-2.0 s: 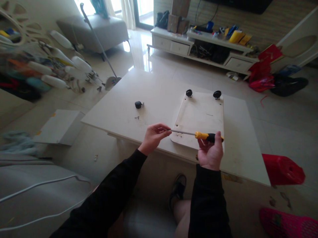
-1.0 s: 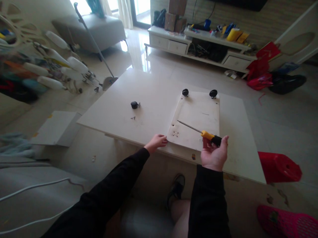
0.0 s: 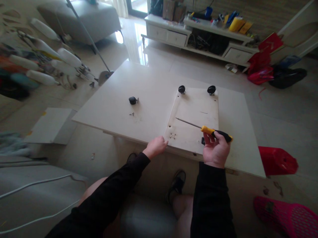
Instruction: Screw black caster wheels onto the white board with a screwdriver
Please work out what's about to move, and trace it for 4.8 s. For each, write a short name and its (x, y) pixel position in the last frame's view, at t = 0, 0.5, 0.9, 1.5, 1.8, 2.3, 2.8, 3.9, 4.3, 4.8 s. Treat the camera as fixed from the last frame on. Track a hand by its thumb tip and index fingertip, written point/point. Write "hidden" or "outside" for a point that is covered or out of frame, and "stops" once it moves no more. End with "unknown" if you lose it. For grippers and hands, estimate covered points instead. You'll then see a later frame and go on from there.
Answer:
yellow and black screwdriver: (209, 131) (207, 130) (197, 130) (192, 129) (194, 129) (199, 129) stops
black caster wheel: (133, 100) (133, 100) (133, 100) (133, 100) (133, 100) (134, 99) (148, 111) (173, 134) stops
small metal screw: (176, 118) (175, 131) (174, 138) (173, 138) (174, 136) (177, 135) (179, 135) (183, 138) stops
left hand: (168, 142)/(165, 145) (173, 155)/(167, 141) (173, 156)/(168, 141) (173, 155)/(168, 141) (169, 148)/(167, 142) (135, 103)/(132, 98) (151, 116)/(148, 109) (168, 138)/(174, 133) stops
right hand: (215, 131)/(219, 133) (211, 127)/(221, 129) (194, 127)/(206, 121) (187, 128)/(200, 118) (190, 127)/(202, 120) (196, 126)/(207, 121) (200, 126)/(211, 122) (198, 127)/(209, 124) stops

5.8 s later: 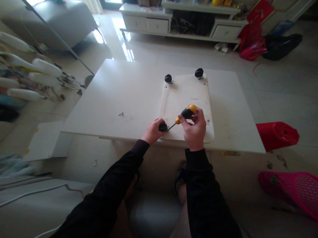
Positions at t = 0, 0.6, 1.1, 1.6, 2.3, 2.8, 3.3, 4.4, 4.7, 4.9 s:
yellow and black screwdriver: (183, 116) (182, 116) (173, 118) (167, 118) (166, 119) stops
black caster wheel: (163, 127) (162, 127) (161, 127) (157, 127) (155, 127) (156, 128) stops
left hand: (163, 132)/(165, 126) (163, 131)/(165, 126) (162, 131)/(165, 125) (159, 129)/(164, 125) (157, 129)/(164, 124) stops
right hand: (178, 115)/(187, 109) (176, 115)/(186, 109) (168, 123)/(173, 104) (168, 122)/(169, 106) (169, 120)/(167, 106) (166, 121)/(169, 111) (171, 120)/(169, 112) (167, 120)/(169, 113) (165, 122)/(168, 113) (165, 122)/(172, 112)

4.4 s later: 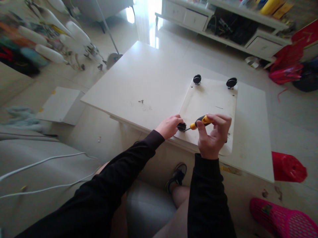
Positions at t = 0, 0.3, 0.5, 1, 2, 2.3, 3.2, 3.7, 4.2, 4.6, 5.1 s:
yellow and black screwdriver: (198, 123) (196, 123) (198, 123) (195, 123) (194, 121) (196, 123) (224, 120) (227, 122) (227, 123) (226, 122) (223, 122)
small metal screw: hidden hidden hidden hidden hidden hidden hidden hidden (166, 110) (177, 117) (180, 117)
left hand: (175, 127)/(184, 125) (175, 127)/(184, 126) (175, 127)/(184, 126) (175, 126)/(184, 126) (174, 126)/(184, 126) (175, 127)/(184, 126) (142, 108)/(143, 104) (144, 109)/(145, 110) (169, 110)/(167, 109) (178, 116)/(175, 115) (180, 118)/(176, 117)
right hand: (199, 122)/(205, 116) (195, 124)/(204, 116) (195, 123)/(208, 116) (194, 123)/(202, 116) (194, 124)/(199, 117) (197, 125)/(206, 117) (235, 122)/(254, 123) (239, 124)/(258, 125) (242, 125)/(258, 127) (247, 124)/(257, 128) (244, 123)/(253, 127)

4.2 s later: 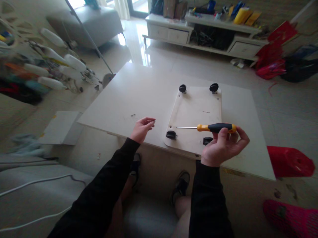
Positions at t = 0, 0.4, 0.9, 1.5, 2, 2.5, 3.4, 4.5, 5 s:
yellow and black screwdriver: (209, 128) (207, 128) (204, 128) (204, 128) (203, 129) (190, 127) (157, 137) (159, 137) (159, 132)
small metal screw: (155, 122) (164, 127) (166, 127) (167, 128) (165, 126) (153, 118) (144, 109) (144, 109) (143, 113)
left hand: (157, 122)/(155, 121) (165, 127)/(162, 126) (166, 128)/(164, 128) (168, 129)/(166, 128) (166, 126)/(163, 126) (163, 125)/(165, 119) (164, 126)/(163, 116) (166, 126)/(163, 119) (157, 114)/(164, 116)
right hand: (221, 129)/(237, 129) (223, 128)/(235, 130) (220, 127)/(231, 129) (220, 127)/(232, 129) (217, 127)/(230, 133) (201, 129)/(215, 132) (176, 132)/(177, 130) (176, 133)/(174, 129) (162, 139)/(158, 131)

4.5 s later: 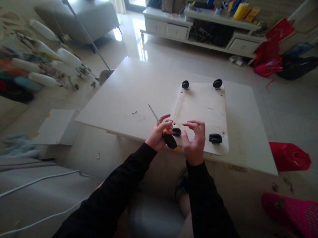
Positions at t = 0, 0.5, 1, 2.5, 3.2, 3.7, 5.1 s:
yellow and black screwdriver: (165, 134) (166, 129) (215, 122) (193, 120) (193, 121) (193, 121) (190, 122)
small metal screw: (149, 104) (149, 109) (190, 123) (184, 134) (183, 134) (183, 134) hidden
left hand: (174, 122)/(169, 116) (163, 111)/(169, 112) (174, 132)/(175, 129) (175, 136)/(180, 130) stops
right hand: (184, 130)/(182, 125) (169, 136)/(166, 128) (216, 122)/(229, 117) (190, 122)/(196, 109) (190, 121)/(195, 109) (197, 121)/(196, 110) (191, 122)/(194, 115)

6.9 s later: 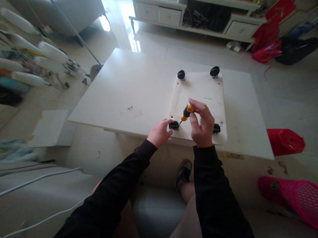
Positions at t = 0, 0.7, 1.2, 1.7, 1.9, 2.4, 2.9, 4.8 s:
yellow and black screwdriver: (186, 114) (185, 113) (185, 114) (187, 114) (187, 114) (211, 105) hidden (160, 106)
black caster wheel: (174, 125) (174, 125) (174, 125) (174, 125) (174, 125) (174, 125) (178, 123) (160, 121)
left hand: (171, 130)/(175, 123) (171, 130)/(175, 123) (171, 130)/(175, 123) (171, 130)/(172, 130) (172, 130)/(172, 132) (173, 131)/(173, 135) (170, 132)/(175, 119) (158, 136)/(158, 136)
right hand: (190, 114)/(188, 102) (185, 114)/(186, 102) (184, 113)/(188, 103) (186, 114)/(192, 106) (186, 114)/(196, 104) (220, 106)/(241, 101) unknown

